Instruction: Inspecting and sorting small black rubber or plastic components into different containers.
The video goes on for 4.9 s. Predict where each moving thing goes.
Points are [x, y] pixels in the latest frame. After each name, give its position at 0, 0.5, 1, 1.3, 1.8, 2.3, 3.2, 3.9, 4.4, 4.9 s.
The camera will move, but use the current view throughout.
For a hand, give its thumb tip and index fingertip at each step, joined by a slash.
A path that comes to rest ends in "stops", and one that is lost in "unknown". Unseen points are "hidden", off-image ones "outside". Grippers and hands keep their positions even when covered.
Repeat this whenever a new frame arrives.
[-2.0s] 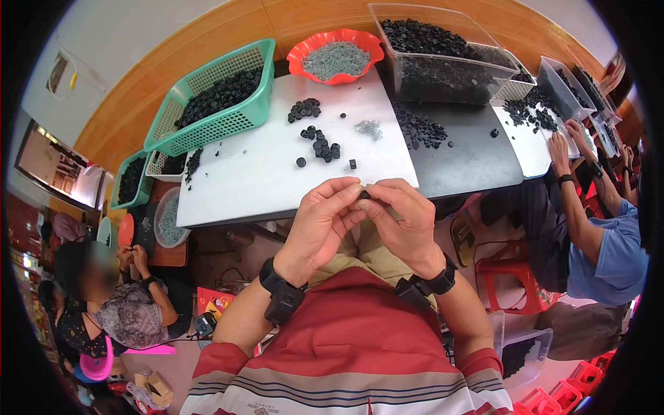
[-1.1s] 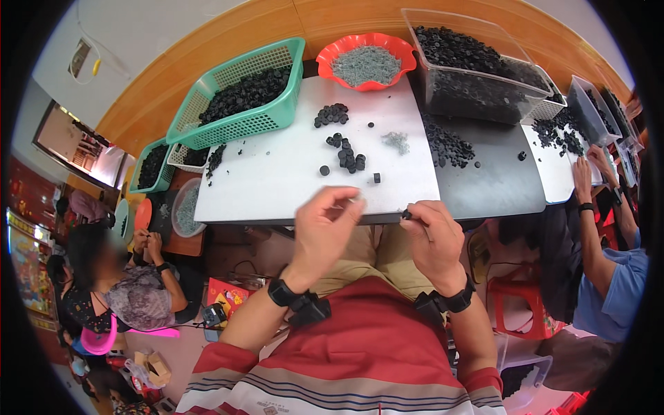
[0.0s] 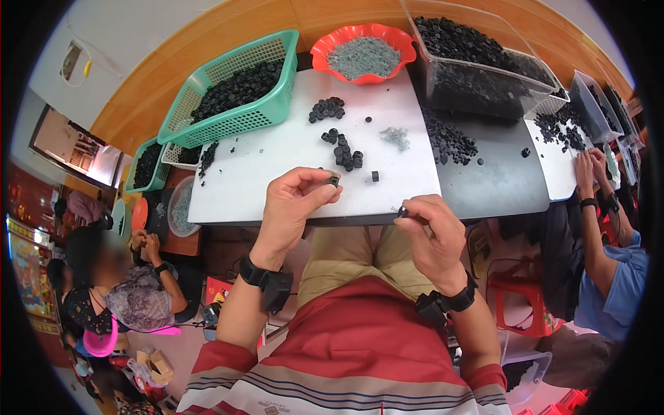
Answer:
small black plastic insert: [403, 212] [382, 212] [378, 209] [377, 211] [381, 213] [385, 216] hidden hidden hidden hidden
round black plastic cap: [334, 182] [363, 202] [368, 205] [372, 208] [378, 211] [384, 214] [402, 236] [385, 249] [198, 107] hidden
left hand: [329, 190]/[328, 176] [348, 204]/[356, 191] [349, 206]/[359, 194] [354, 207]/[364, 198] [362, 213]/[372, 204] [369, 216]/[377, 207] [387, 236]/[393, 232] [376, 251]/[372, 240] [203, 113]/[196, 108] [292, 168]/[288, 153]
right hand: [397, 218]/[406, 204] [380, 218]/[386, 203] [376, 215]/[381, 201] [376, 218]/[381, 204] [380, 222]/[385, 205] [384, 223]/[389, 209] [395, 248]/[402, 230] [381, 262]/[380, 243] [381, 258]/[379, 241] [403, 220]/[401, 208]

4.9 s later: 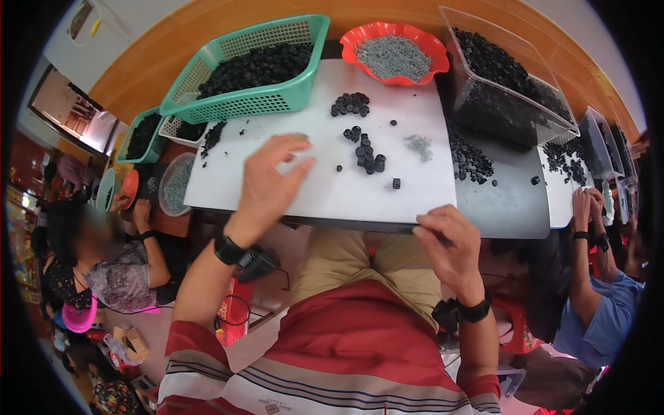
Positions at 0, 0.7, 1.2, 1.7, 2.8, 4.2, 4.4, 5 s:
round black plastic cap: [396, 184] [394, 192] [367, 205] hidden hidden [357, 182] stops
short black plastic cylinder: [380, 167] [380, 167] [380, 167] [383, 168] stops
small black plastic insert: hidden hidden hidden hidden hidden [373, 207] [374, 209] [391, 223]
left hand: [309, 163]/[307, 146] [368, 215]/[367, 195] [369, 212]/[370, 196] [368, 198]/[370, 187] [370, 202]/[371, 192] [364, 209]/[368, 201] [370, 213]/[372, 203] [388, 232]/[388, 219]
right hand: [418, 233]/[419, 221] [393, 202]/[398, 189] [377, 223]/[372, 199] [386, 178]/[387, 162] [396, 183]/[395, 171] [380, 213]/[382, 200] [413, 192]/[415, 179] [435, 168]/[433, 157]

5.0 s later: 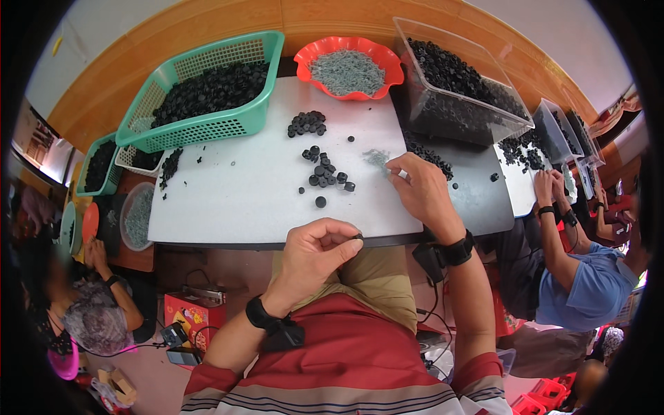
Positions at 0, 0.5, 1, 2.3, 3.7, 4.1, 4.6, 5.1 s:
small black plastic insert: [359, 237] [367, 240] [370, 232] [389, 234] [393, 236] stops
tiny gray pin: hidden hidden [393, 181] [390, 227] [398, 237] stops
left hand: [357, 246]/[356, 233] [366, 246]/[367, 236] [370, 238]/[369, 227] [384, 233]/[382, 230] [382, 236]/[388, 227] [385, 241]/[389, 230] [386, 241]/[390, 232] [384, 234]/[390, 232]
right hand: [394, 177]/[392, 167] [395, 177]/[395, 171] [400, 182]/[402, 176] [396, 241]/[393, 230] [401, 245]/[403, 237] [397, 244]/[397, 237] [395, 249]/[399, 229] [395, 247]/[399, 222]

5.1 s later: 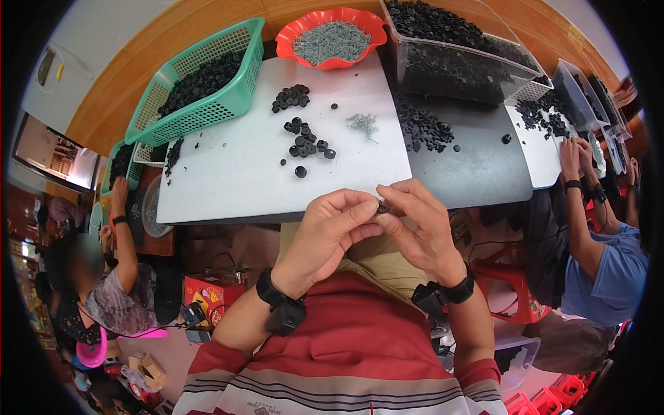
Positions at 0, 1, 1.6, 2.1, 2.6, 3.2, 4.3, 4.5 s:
round black plastic cap: [300, 171] [300, 171] [300, 171] [300, 171] [300, 171] [301, 171] [308, 185] [312, 183]
small black plastic insert: [382, 206] [387, 202] [383, 203] [385, 204] [389, 201] [397, 199] [398, 204] [396, 205]
left hand: [366, 203]/[374, 201] [372, 199]/[378, 191] [369, 199]/[382, 187] [369, 199]/[380, 189] [375, 205]/[381, 189] [303, 178]/[296, 165] [308, 194]/[309, 176] [312, 193]/[314, 176]
right hand: [382, 217]/[380, 189] [383, 213]/[380, 185] [383, 214]/[384, 192] [383, 212]/[388, 196] [384, 207]/[393, 191] [394, 204]/[399, 192] [395, 210]/[398, 197] [395, 211]/[397, 198]

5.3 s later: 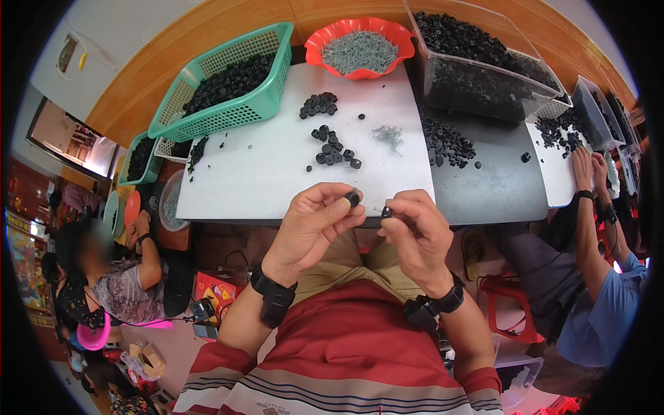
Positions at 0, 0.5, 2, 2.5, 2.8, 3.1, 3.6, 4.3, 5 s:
round black plastic cap: [353, 198] [356, 200] [374, 208] [378, 212] [379, 214] [382, 216] [387, 222] [391, 229] [380, 248]
small black plastic insert: [386, 212] [371, 208] [381, 212] [384, 215] [384, 219] hidden hidden hidden hidden
left hand: [340, 203]/[347, 188] [341, 206]/[349, 190] [360, 213]/[371, 198] [364, 218]/[373, 207] [367, 218]/[374, 208] [369, 220]/[376, 210] [377, 226]/[384, 215] [380, 231]/[383, 225] [375, 251]/[371, 237]
right hand: [382, 220]/[387, 205] [369, 216]/[373, 200] [377, 220]/[381, 202] [383, 220]/[384, 203] [382, 224]/[387, 208] [385, 225]/[389, 211] [388, 228]/[393, 215] [388, 236]/[395, 219] [375, 258]/[376, 240]

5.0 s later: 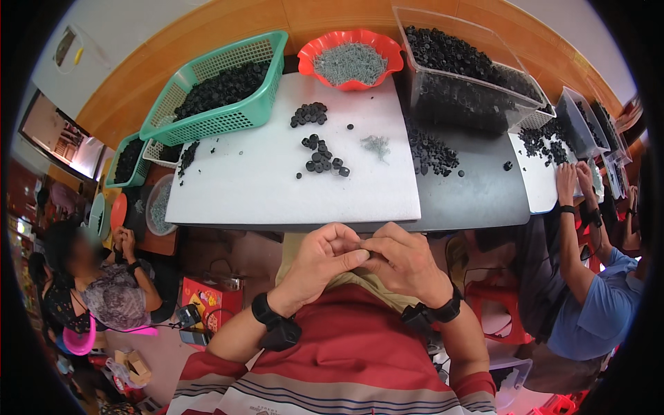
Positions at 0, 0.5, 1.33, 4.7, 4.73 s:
left hand: [363, 255]/[359, 242] [354, 260]/[350, 248] [272, 196]/[271, 190] [307, 185]/[303, 182] [308, 186]/[304, 183]
right hand: [363, 262]/[364, 245] [355, 269]/[357, 254] [401, 203]/[403, 200] [397, 167]/[393, 158] [397, 168]/[391, 159]

